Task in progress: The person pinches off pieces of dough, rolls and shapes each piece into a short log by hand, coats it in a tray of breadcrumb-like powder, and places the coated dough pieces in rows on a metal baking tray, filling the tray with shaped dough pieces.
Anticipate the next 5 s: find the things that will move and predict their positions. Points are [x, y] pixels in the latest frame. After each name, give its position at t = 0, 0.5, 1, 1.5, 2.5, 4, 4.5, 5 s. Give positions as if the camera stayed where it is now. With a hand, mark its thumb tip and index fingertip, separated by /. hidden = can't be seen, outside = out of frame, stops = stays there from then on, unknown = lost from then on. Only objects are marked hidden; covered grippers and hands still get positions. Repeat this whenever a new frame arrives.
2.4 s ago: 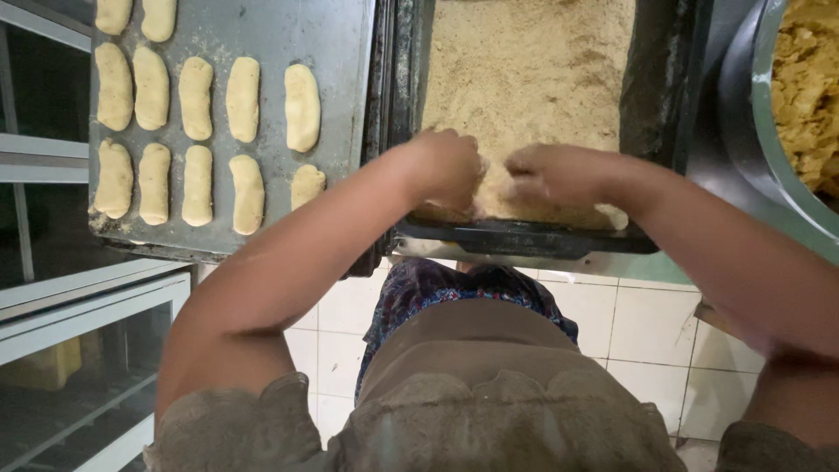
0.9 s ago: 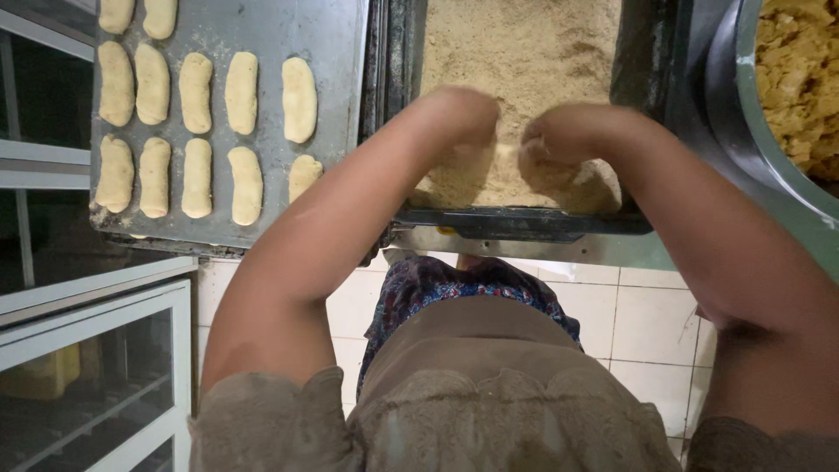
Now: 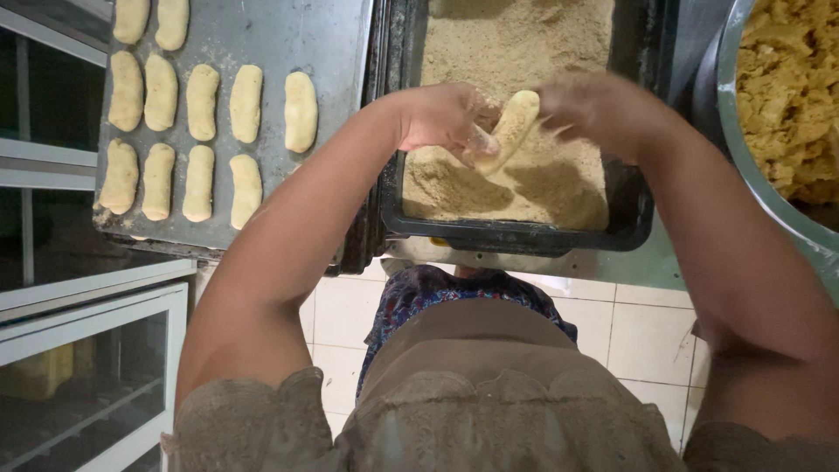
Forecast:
short dough log: [509, 128] [519, 125] [536, 101] outside [220, 2] [213, 22] stops
short dough log: hidden hidden hidden hidden hidden [492, 90] [491, 124] [489, 157]
left hand: [492, 152]/[503, 133] [511, 123]/[511, 139] [542, 147]/[539, 116] [277, 34]/outside [263, 75]/[266, 28] [386, 93]/[387, 60] [488, 110]/[485, 47] [463, 172]/[467, 146]
right hand: [540, 110]/[528, 102] [546, 112]/[525, 87] [571, 108]/[569, 76] outside outside [513, 46]/[527, 46] [497, 136]/[489, 106] [494, 170]/[491, 163]

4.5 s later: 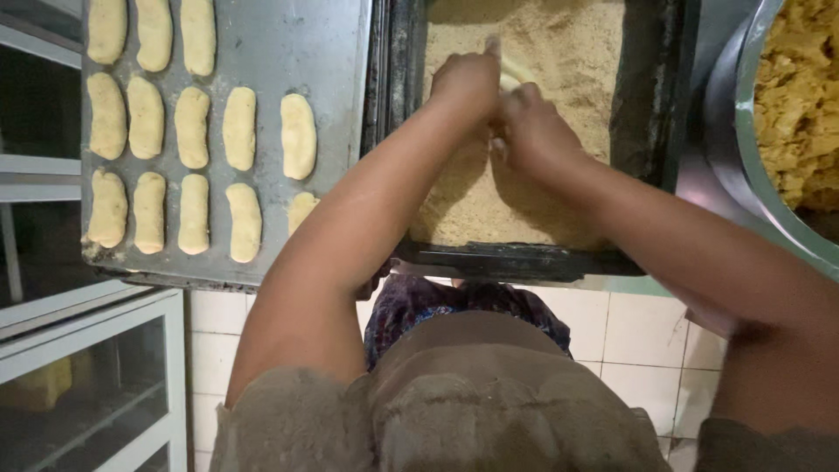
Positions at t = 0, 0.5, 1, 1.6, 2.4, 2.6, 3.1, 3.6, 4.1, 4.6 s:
short dough log: [496, 133] [495, 169] hidden hidden [545, 136] [523, 140] [516, 133] [300, 45] [249, 44] [248, 34]
left hand: [490, 113]/[486, 46] [468, 184]/[471, 155] [486, 183]/[482, 178] [482, 196]/[480, 187] [520, 155]/[534, 140] [504, 127]/[528, 149] [500, 116]/[525, 138] [332, 59]/[336, 20] [272, 62]/[287, 37] [323, 96]/[313, 57]
right hand: [502, 144]/[493, 113] [499, 179]/[495, 171] [511, 207]/[512, 181] [518, 208]/[517, 185] [570, 116]/[554, 98] [568, 135]/[538, 78] [542, 96]/[533, 106] [335, 17]/[339, 2] [287, 26]/[287, 20] [323, 33]/outside

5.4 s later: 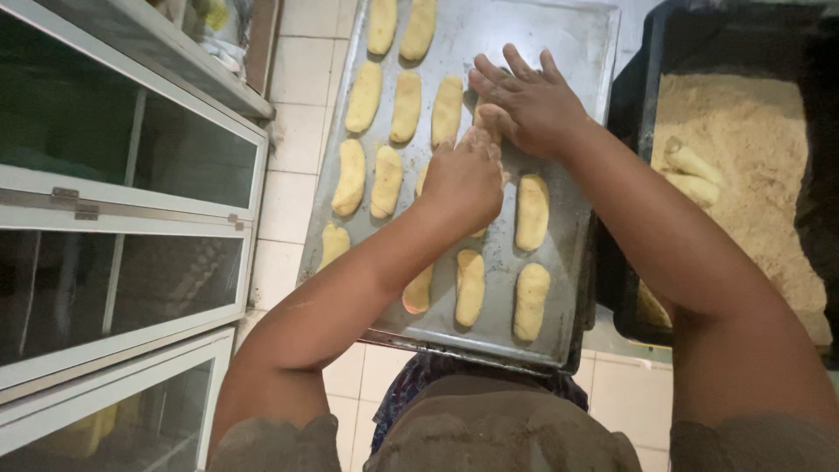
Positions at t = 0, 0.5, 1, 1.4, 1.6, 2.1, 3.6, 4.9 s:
short dough log: [692, 189] [692, 189] [669, 219] [667, 248] [665, 268] hidden [786, 214] [544, 111]
left hand: [499, 176]/[489, 144] [529, 173]/[524, 128] [644, 209]/[640, 185] [612, 259]/[611, 246] [636, 277]/[623, 258] [626, 267]/[615, 247] [707, 204]/[705, 188] [528, 175]/[541, 133]
right hand: [490, 111]/[475, 71] [617, 84]/[617, 102] [663, 218]/[669, 192] [673, 264]/[666, 251] [678, 271]/[657, 248] [678, 252]/[664, 230] [804, 217]/[771, 162] [538, 126]/[523, 90]

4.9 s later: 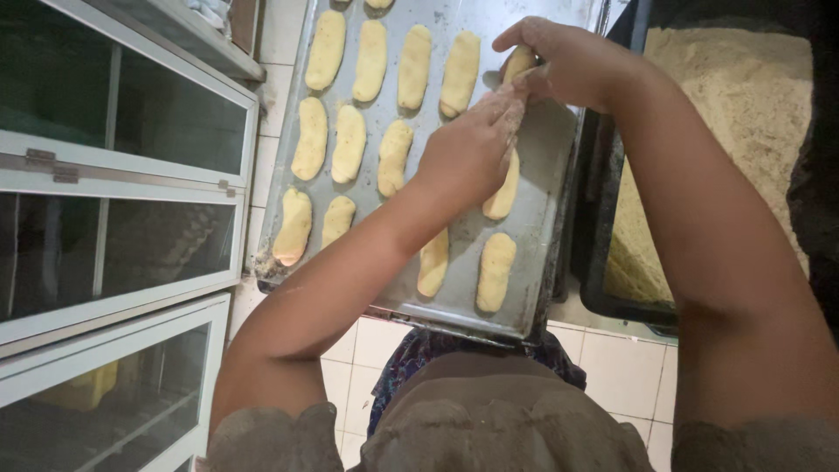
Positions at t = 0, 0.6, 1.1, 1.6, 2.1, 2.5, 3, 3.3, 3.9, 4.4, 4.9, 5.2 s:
short dough log: [518, 68] [509, 94] [505, 78] [505, 90] stops
short dough log: [687, 132] [687, 132] [687, 132] [687, 132] [643, 193] [641, 222] [675, 200] [700, 184] [719, 178] [735, 165] [577, 8] outside
left hand: [505, 141]/[519, 94] [526, 153]/[514, 109] [517, 147]/[511, 98] [569, 134]/[568, 96] [624, 201]/[611, 188] [615, 237]/[612, 226] [605, 250]/[605, 232] [688, 226]/[677, 189] [683, 165]/[684, 180] [698, 216]/[695, 163] [547, 82]/[555, 47] [397, 20]/outside
right hand: [519, 87]/[504, 46] [524, 117]/[506, 74] [518, 81]/[504, 37] [690, 60]/[700, 54] [637, 192]/[619, 190] [643, 237]/[633, 215] [653, 259]/[643, 219] [724, 191]/[693, 181] [746, 174]/[715, 139] [744, 177]/[725, 146] outside outside

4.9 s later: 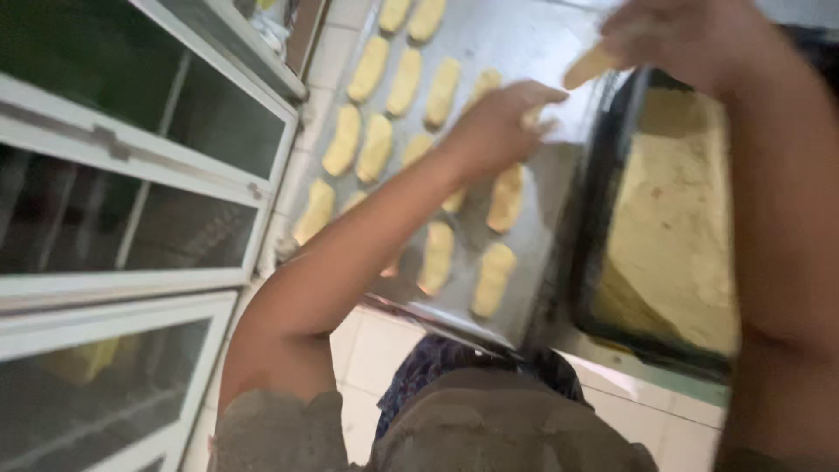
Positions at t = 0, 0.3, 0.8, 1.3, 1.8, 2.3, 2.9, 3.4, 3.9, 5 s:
short dough log: [594, 63] [484, 21] [484, 28] [478, 29] [472, 35] stops
left hand: [561, 120]/[571, 92] [436, 56]/[463, 29] [467, 72]/[481, 56] [484, 68]/[476, 61] [473, 78]/[475, 78] [471, 76]/[479, 64] [554, 216]/[580, 178] [667, 287]/[651, 282] [660, 289]/[654, 254] [697, 287]/[701, 235]
right hand: [626, 48]/[619, 36] outside [475, 15]/outside [502, 46]/outside [482, 46]/[471, 9] [479, 41]/[473, 4] [796, 238]/[809, 227] [706, 291]/[722, 292] [684, 291]/[708, 252] [709, 294]/[720, 257]

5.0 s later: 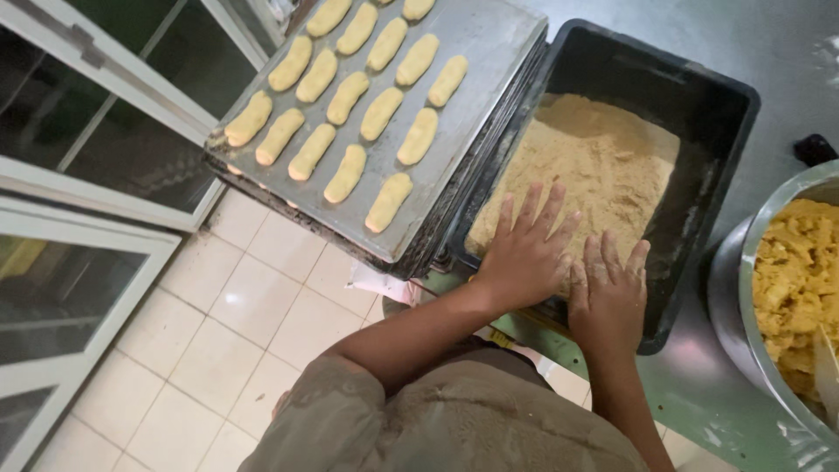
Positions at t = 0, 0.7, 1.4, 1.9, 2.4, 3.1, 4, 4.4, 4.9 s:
short dough log: hidden hidden [555, 181] [580, 214] [542, 271] [550, 266] [536, 221] [606, 206] [626, 223]
short dough log: hidden hidden [552, 166] [546, 188] [539, 210] [539, 210] hidden hidden hidden
short dough log: hidden hidden [566, 150] [563, 169] [559, 189] [559, 189] [559, 189] hidden hidden
left hand: [567, 261]/[576, 214] [557, 259]/[565, 217] [555, 166]/[568, 119] [563, 208]/[559, 198] [516, 283]/[518, 275] [520, 273]/[524, 266] [548, 207]/[558, 217] [601, 229]/[601, 165] [557, 243]/[594, 224]
right hand: [576, 268]/[591, 240] [584, 272]/[590, 246] [553, 184]/[563, 175] [586, 231]/[583, 204] [553, 284]/[551, 267] [546, 298]/[555, 266] [581, 232]/[581, 208] [607, 208]/[605, 193] [621, 234]/[630, 209]

